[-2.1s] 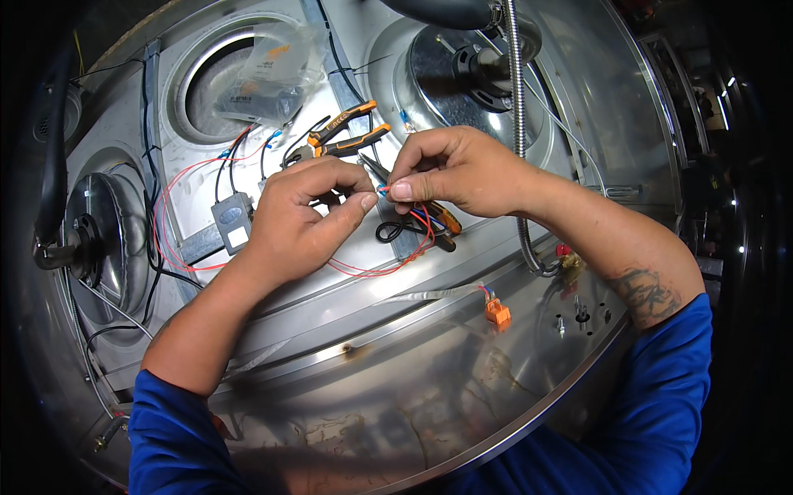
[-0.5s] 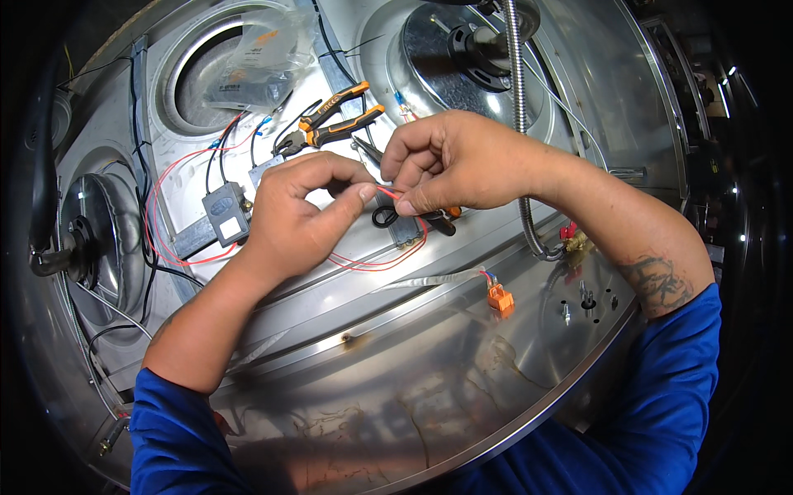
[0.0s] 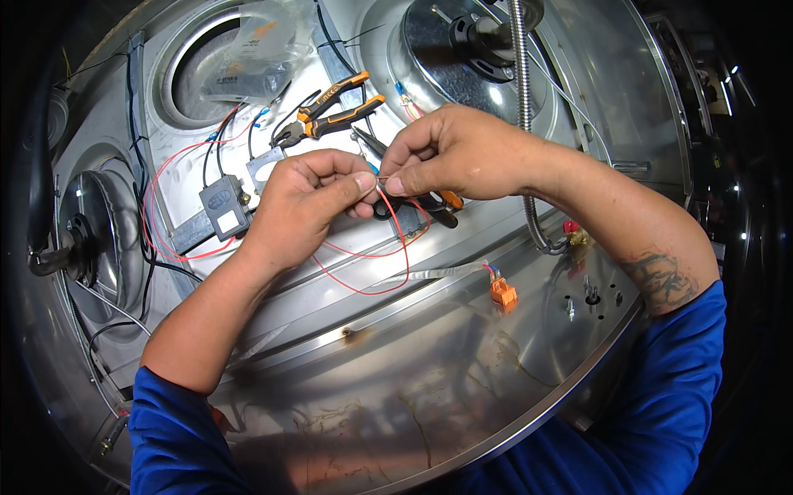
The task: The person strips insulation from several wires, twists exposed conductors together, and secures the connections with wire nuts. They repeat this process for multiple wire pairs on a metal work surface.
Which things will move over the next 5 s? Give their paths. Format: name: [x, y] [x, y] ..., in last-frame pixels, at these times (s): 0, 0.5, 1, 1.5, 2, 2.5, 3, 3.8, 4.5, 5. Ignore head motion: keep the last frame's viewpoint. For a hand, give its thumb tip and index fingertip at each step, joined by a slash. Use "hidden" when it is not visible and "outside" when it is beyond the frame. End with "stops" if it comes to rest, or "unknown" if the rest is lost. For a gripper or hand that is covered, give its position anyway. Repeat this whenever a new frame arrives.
left hand: [367, 178]/[374, 180] [359, 172]/[364, 169] [364, 185]/[363, 168] [357, 181]/[363, 171] [364, 187]/[363, 177] [352, 190]/[367, 165] [366, 195]/[370, 217] [342, 192]/[349, 206] [352, 188]/[362, 213] [368, 203]/[366, 185]
right hand: [389, 195]/[389, 186] [387, 175]/[390, 184] [396, 172]/[392, 188] [404, 180]/[403, 197] [394, 186]/[397, 191] [387, 177]/[398, 187] [398, 193]/[398, 181] [382, 188]/[394, 177] [381, 193]/[388, 170] [383, 190]/[399, 203]

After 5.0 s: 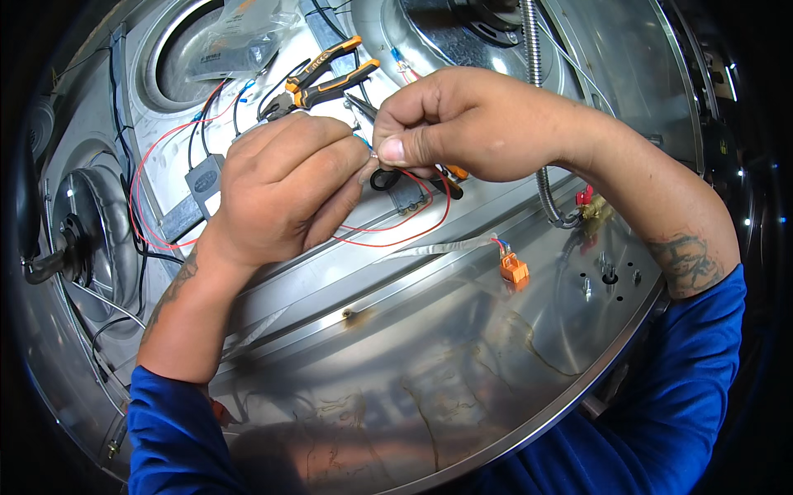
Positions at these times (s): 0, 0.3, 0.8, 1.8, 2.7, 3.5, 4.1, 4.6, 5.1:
pair of red wires with blue terminal: [421, 223] [411, 210] [395, 187] [376, 233] [405, 221] [402, 224] [402, 221] [416, 208] [410, 211]
left hand: [362, 173]/[358, 153] [344, 155]/[351, 185] [317, 169]/[328, 156] [306, 163]/[308, 142] [359, 158]/[356, 145] [355, 144]/[357, 135] [346, 142]/[366, 157] [338, 165]/[347, 177] [368, 166]/[387, 109]
right hand: [378, 158]/[397, 173] [382, 143]/[391, 126] [354, 174]/[374, 172] [341, 158]/[340, 162] [382, 147]/[394, 161] [380, 144]/[393, 152] [386, 147]/[394, 143] [410, 96]/[389, 71] [387, 96]/[383, 101]

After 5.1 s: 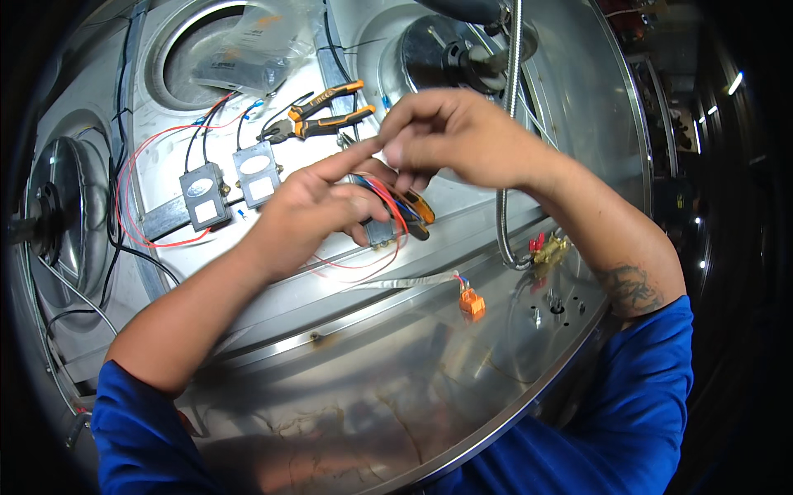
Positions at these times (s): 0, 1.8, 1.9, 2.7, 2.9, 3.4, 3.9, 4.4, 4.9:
pair of red wires with blue terminal: [399, 241] [381, 280] [381, 280] [335, 256] [344, 250] [382, 273] [390, 260] [420, 247] [414, 242]
blue crimp connector: [385, 101] [467, 138] [459, 132] [434, 122] hidden hidden hidden [457, 142] [450, 161]
short red wire scrap: hidden [481, 115] [503, 112] [424, 137] [407, 143] hidden hidden hidden [334, 146]
left hand: [367, 200]/[384, 153] [453, 150]/[449, 137] [445, 138]/[437, 126] [434, 301]/[452, 274] [448, 292]/[453, 281] [395, 237]/[404, 234] [370, 190]/[381, 191] [430, 203]/[441, 207] [438, 195]/[451, 198]
right hand: [393, 144]/[386, 147] [514, 105]/[513, 99] [534, 91]/[530, 88] [475, 96]/[476, 97] [383, 91]/[380, 100] [381, 115]/[381, 111] [387, 124]/[373, 115] [462, 152]/[460, 140] [452, 146]/[449, 141]

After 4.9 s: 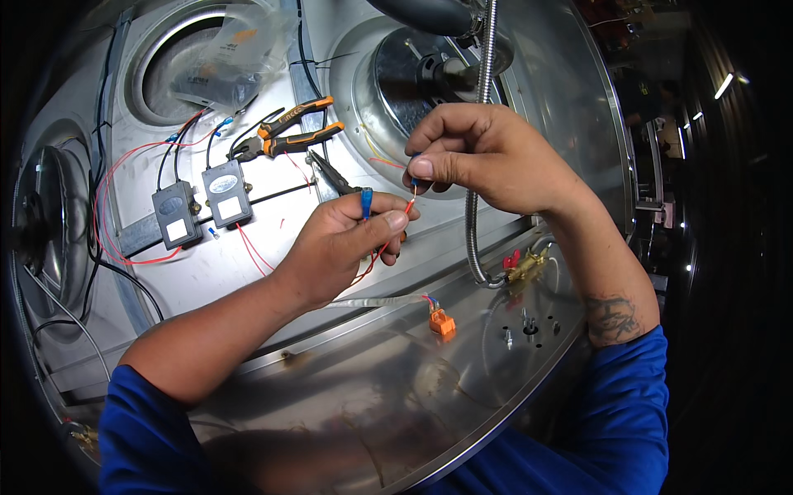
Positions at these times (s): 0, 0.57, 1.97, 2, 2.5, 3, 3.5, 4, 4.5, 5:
pair of red wires with blue terminal: [368, 269] [365, 267] [350, 276] [351, 276] [314, 303] [314, 299] [346, 282] [321, 292] [257, 273] [255, 265]
blue crimp connector: [414, 181] [416, 179] [413, 195] [413, 196] [412, 200] [411, 204] [417, 194] [425, 187] [420, 214] [429, 201]
left hand: [400, 216]/[416, 219] [398, 209]/[413, 212] [396, 211]/[400, 220] [395, 213]/[398, 221] [404, 219]/[401, 232] [398, 216]/[396, 225] [403, 211]/[405, 225] [403, 208]/[404, 220] [407, 232]/[409, 239] [411, 226]/[406, 239]
right hand: [413, 166]/[412, 160] [415, 163]/[413, 158] [418, 201]/[413, 188] [420, 203]/[416, 190] [419, 215]/[415, 204] [429, 207]/[423, 198] [431, 202]/[424, 194] [427, 205]/[420, 194] [438, 214]/[429, 209] [433, 213]/[426, 208]

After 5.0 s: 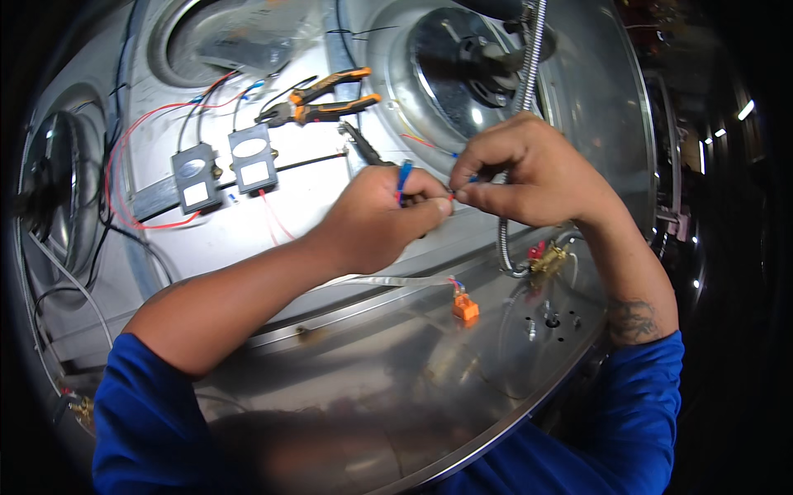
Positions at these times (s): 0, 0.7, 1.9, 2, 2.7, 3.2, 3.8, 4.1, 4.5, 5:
pair of red wires with blue terminal: [285, 233] [382, 200] [392, 234] [392, 237] [396, 230] [392, 237] [397, 238] [399, 240] [404, 240] [411, 244]
blue crimp connector: [468, 182] [448, 184] hidden hidden hidden hidden hidden hidden hidden hidden
left hand: [448, 205]/[441, 218] [431, 202]/[431, 211] [369, 133]/[387, 119] [376, 144]/[392, 122] [398, 174]/[394, 187] [393, 182]/[397, 194] [410, 193]/[409, 199] [415, 201]/[408, 196] [406, 201]/[406, 198] [413, 188]/[415, 174]
right hand: [473, 194]/[466, 188] [454, 199]/[451, 188] [427, 158]/[415, 161] [426, 167]/[418, 171] [429, 184]/[425, 178] [430, 198]/[427, 190] [428, 201]/[424, 193] [429, 203]/[429, 192] [429, 203]/[437, 196] [433, 198]/[435, 192]

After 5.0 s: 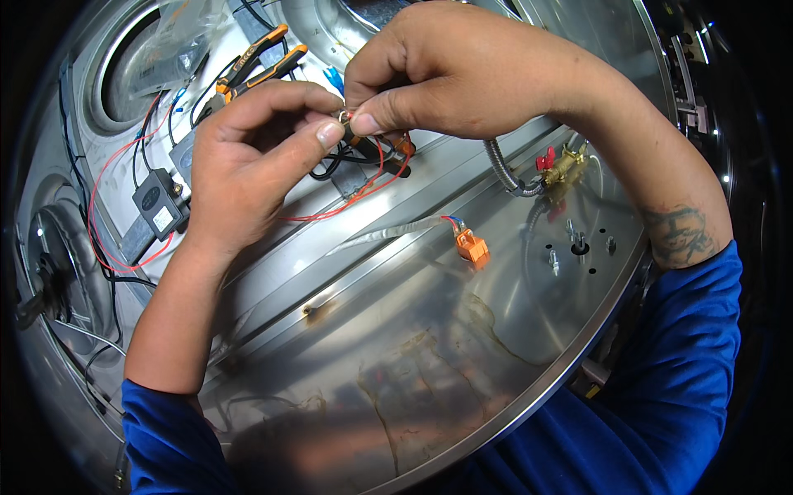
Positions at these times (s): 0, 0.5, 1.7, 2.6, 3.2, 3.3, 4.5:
pair of red wires with blue terminal: [359, 196] [362, 199] [355, 196] [332, 207] [332, 220] [331, 224] [246, 224]
left hand: [336, 131]/[338, 112] [334, 139]/[335, 119] [331, 135]/[336, 125] [200, 229]/[204, 220] [222, 239]/[225, 218] [230, 244]/[237, 227] [383, 211]/[372, 214]
right hand: [364, 132]/[375, 124] [363, 143]/[388, 134] [377, 145]/[393, 125] [366, 108]/[352, 89] [434, 191]/[419, 187] [425, 190]/[411, 186] [406, 195]/[415, 181]

